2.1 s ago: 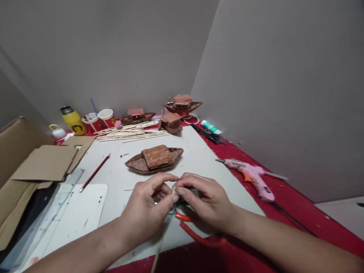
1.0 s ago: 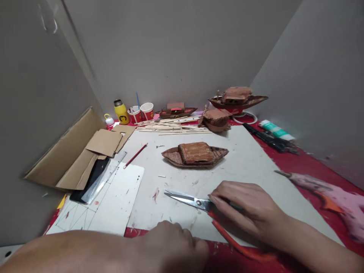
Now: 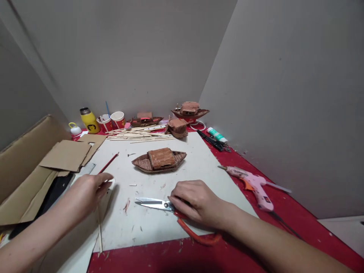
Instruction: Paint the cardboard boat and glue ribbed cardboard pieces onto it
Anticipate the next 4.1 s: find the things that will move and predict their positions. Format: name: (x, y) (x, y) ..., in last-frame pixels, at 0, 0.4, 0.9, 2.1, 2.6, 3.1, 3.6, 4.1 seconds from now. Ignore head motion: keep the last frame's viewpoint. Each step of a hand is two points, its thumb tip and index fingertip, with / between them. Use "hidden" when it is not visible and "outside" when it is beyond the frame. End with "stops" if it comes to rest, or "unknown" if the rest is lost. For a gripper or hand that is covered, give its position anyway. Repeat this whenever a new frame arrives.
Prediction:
short wooden stick piece: hidden (168, 196) (171, 200) (171, 201) (170, 204) (169, 202) (168, 199) (176, 166)
long wooden stick: (100, 224) (105, 194) stops
left hand: (114, 184)/(115, 183) (179, 201)/(175, 180) (175, 202)/(173, 195) (176, 205)/(179, 189) (173, 206)/(177, 182) (172, 204)/(176, 179) (175, 201)/(170, 177) (164, 187)/(164, 183)
right hand: (172, 199)/(176, 205) (171, 200)/(178, 210) (174, 201)/(175, 214) (173, 206)/(181, 215) (173, 209)/(177, 218) (172, 203)/(179, 215) (169, 199)/(171, 206) (178, 168)/(176, 167)

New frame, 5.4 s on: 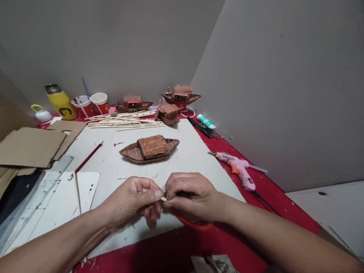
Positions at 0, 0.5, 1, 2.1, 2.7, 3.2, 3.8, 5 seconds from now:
short wooden stick piece: (163, 199) (164, 199) (160, 185) (161, 193) (161, 194) (161, 195) (161, 189) (163, 189)
left hand: (167, 191)/(160, 203) (166, 192)/(160, 205) (160, 182)/(155, 184) (160, 196)/(162, 198) (160, 196)/(161, 199) (161, 197)/(161, 201) (166, 192)/(161, 198) (163, 184)/(163, 202)
right hand: (165, 205)/(171, 207) (165, 205)/(170, 205) (175, 193)/(173, 199) (167, 193)/(163, 198) (169, 189)/(166, 199) (166, 191)/(165, 200) (166, 190)/(163, 196) (167, 192)/(163, 197)

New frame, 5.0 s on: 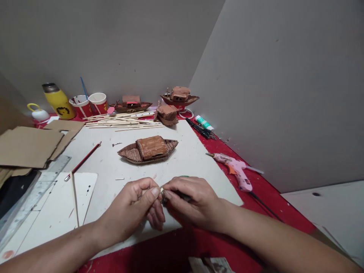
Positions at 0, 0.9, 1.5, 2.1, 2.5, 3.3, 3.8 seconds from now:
short wooden stick piece: (162, 190) (159, 193) (167, 156) (161, 156) (161, 154) (159, 157) (162, 154)
left hand: (162, 185)/(162, 203) (160, 183)/(160, 206) (146, 155)/(144, 150) (150, 160)/(154, 130) (153, 160)/(156, 132) stops
right hand: (165, 193)/(162, 198) (159, 195)/(160, 195) (172, 157)/(169, 157) (165, 156)/(161, 156) (165, 155)/(161, 155) (162, 157)/(160, 156) (167, 156)/(163, 156)

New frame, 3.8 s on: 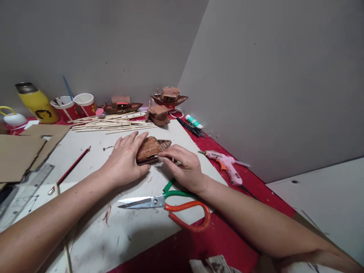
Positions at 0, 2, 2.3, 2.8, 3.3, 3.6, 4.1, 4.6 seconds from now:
pink hot glue gun: (225, 161) outside (244, 178) (188, 180) (182, 179) stops
short wooden stick piece: (156, 156) (145, 193) (149, 184) (153, 172) stops
left hand: (147, 164)/(147, 134) (147, 184)/(143, 189) (150, 180)/(151, 184) (148, 177)/(154, 175) (147, 177)/(152, 177) stops
right hand: (161, 157)/(158, 158) (307, 152)/(277, 149) (214, 185)/(202, 179) (183, 181)/(187, 185) (179, 180)/(184, 184) stops

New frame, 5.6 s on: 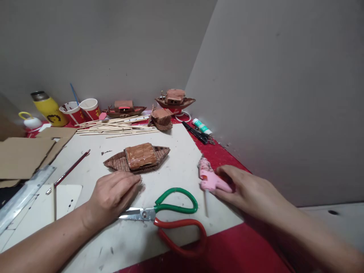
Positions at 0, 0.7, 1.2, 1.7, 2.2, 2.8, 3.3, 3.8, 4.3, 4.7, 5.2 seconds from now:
pink hot glue gun: (209, 178) (216, 185) (216, 185) (216, 185) (216, 185) (216, 185) (216, 185) (216, 185) (216, 185) (216, 185) (209, 181)
short wooden stick piece: (140, 180) (141, 178) (138, 176) (139, 174) (140, 172) (140, 172) (140, 174) (142, 189) (139, 184) (136, 180) (132, 175)
left hand: (137, 185)/(141, 181) (136, 185)/(142, 181) (133, 183)/(138, 180) (133, 179)/(138, 177) (135, 176)/(139, 175) (136, 175)/(141, 175) (139, 180)/(139, 175) (140, 189)/(136, 190) (128, 201)/(138, 205) (138, 201)/(152, 190) (129, 177)/(129, 177)
right hand: (215, 186)/(217, 177) (160, 173)/(142, 136) (154, 175)/(141, 140) (154, 176)/(142, 148) (154, 175)/(143, 153) (155, 175)/(143, 153) (154, 175)/(143, 151) (155, 176)/(143, 150) (154, 176)/(142, 148) (169, 172)/(157, 139) (216, 191)/(212, 184)

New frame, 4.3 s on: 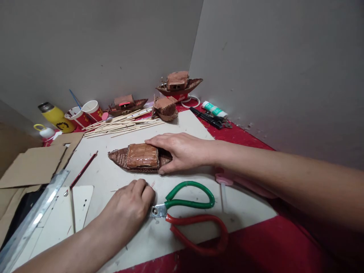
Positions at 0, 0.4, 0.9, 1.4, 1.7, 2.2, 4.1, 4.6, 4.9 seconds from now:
pink hot glue gun: (226, 178) (226, 178) (224, 171) (227, 206) (176, 201) (169, 192) (194, 184) (178, 185) (205, 159)
short wooden stick piece: (144, 181) (140, 178) (135, 173) (130, 169) (130, 168) (131, 170) (131, 173) (135, 171) (134, 171)
left hand: (137, 199)/(147, 202) (145, 198)/(159, 186) (132, 175)/(132, 175) (128, 170)/(129, 172) (128, 170)/(130, 171) (127, 170)/(129, 172) (128, 166)/(129, 183) (131, 167)/(131, 179) (131, 167)/(132, 178)
right hand: (161, 171)/(145, 144) (174, 165)/(158, 132) (235, 181)/(229, 173) (214, 211)/(185, 182) (173, 207)/(178, 206) (167, 196)/(178, 196) (188, 197)/(205, 220) (192, 185)/(176, 206) (219, 169)/(208, 186)

